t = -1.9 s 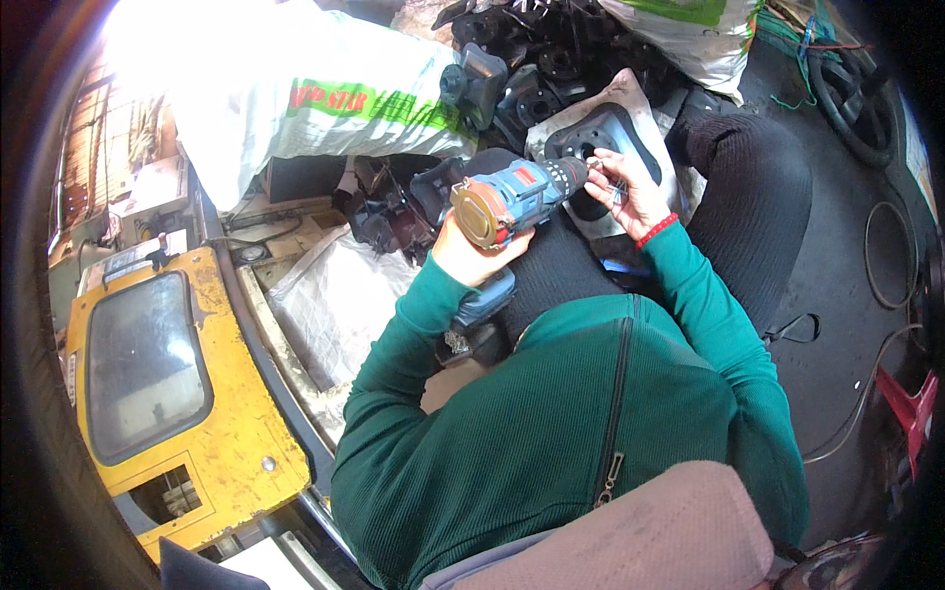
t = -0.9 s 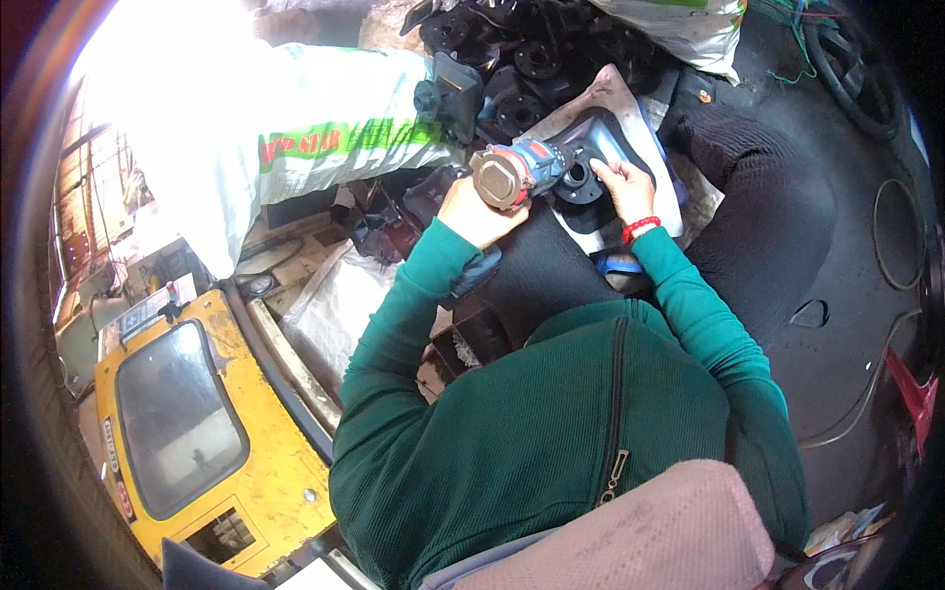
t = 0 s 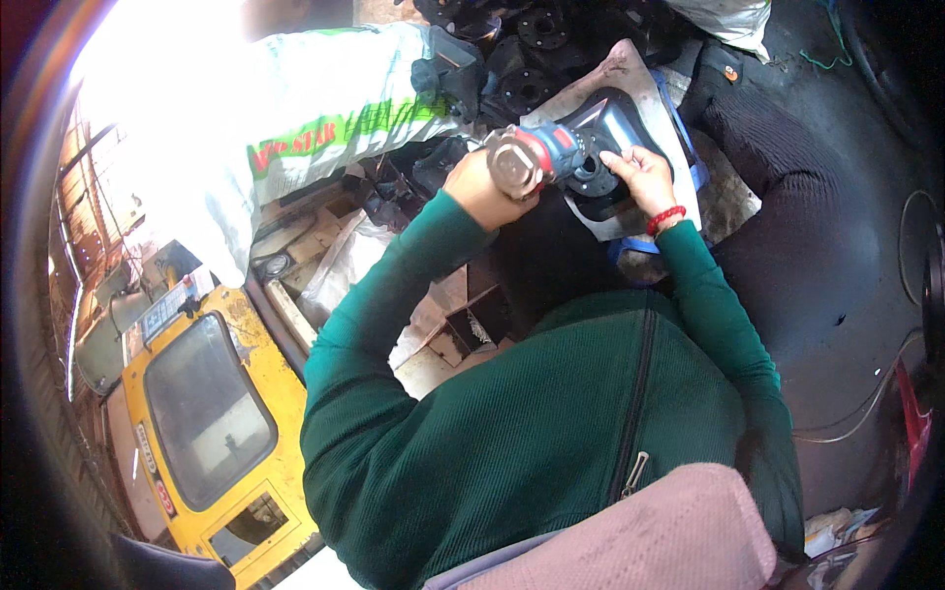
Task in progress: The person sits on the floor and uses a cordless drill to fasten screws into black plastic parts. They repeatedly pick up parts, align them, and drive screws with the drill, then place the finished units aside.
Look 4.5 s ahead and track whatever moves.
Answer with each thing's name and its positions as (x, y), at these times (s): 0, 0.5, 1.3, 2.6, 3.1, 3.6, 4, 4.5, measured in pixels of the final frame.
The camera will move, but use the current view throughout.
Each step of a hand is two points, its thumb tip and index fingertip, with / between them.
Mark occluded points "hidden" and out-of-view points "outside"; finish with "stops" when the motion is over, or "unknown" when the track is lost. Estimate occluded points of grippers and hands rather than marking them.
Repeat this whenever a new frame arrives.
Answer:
blue cordless drill: (532, 158) (536, 280) (534, 273) hidden hidden (551, 288) (551, 288) (548, 277)
black square plastic housing: hidden hidden hidden (247, 97) (196, 135) (527, 145) (608, 163) (585, 162)
black round plastic flange: hidden hidden hidden hidden hidden (783, 78) (610, 148) (598, 136)
left hand: (530, 193)/(525, 158) (542, 298)/(532, 252) (528, 291)/(533, 269) (231, 124)/(232, 128) (188, 156)/(189, 157) (473, 162)/(464, 151) (568, 169)/(554, 143) (546, 308)/(523, 274)
right hand: (603, 155)/(621, 171) (612, 114)/(624, 128) unknown

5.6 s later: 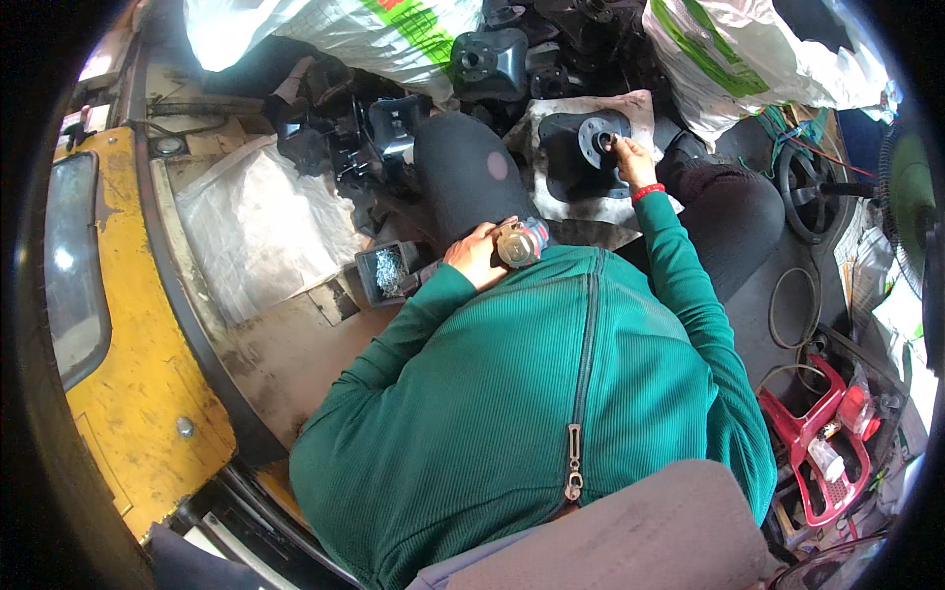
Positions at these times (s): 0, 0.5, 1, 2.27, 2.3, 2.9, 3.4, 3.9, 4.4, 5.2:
blue cordless drill: (520, 242) (522, 241) (522, 241) (522, 241) (522, 241) (510, 223) (527, 219) (534, 228) (500, 176) (504, 148)
black round plastic flange: (600, 142) (615, 139) (635, 158) (586, 150) stops
handful of small screws: hidden hidden hidden (626, 198) (624, 197) (611, 183) (602, 177) (599, 183) hidden hidden
left hand: (505, 271)/(503, 229) (574, 123)/(560, 103) (621, 122)/(613, 111) (591, 166)/(578, 157) (588, 163)/(577, 153) (506, 250)/(499, 213) (533, 248)/(527, 177) (540, 259)/(537, 183) (525, 205)/(510, 171) (530, 180)/(509, 158)
right hand: (610, 138)/(604, 149) (582, 159)/(587, 160) (607, 172)/(611, 177) (638, 173)/(626, 159) (638, 174)/(626, 159) (608, 156)/(606, 142) (601, 145)/(598, 135) (601, 152)/(597, 141) (622, 155)/(612, 161) (595, 140)/(599, 150)

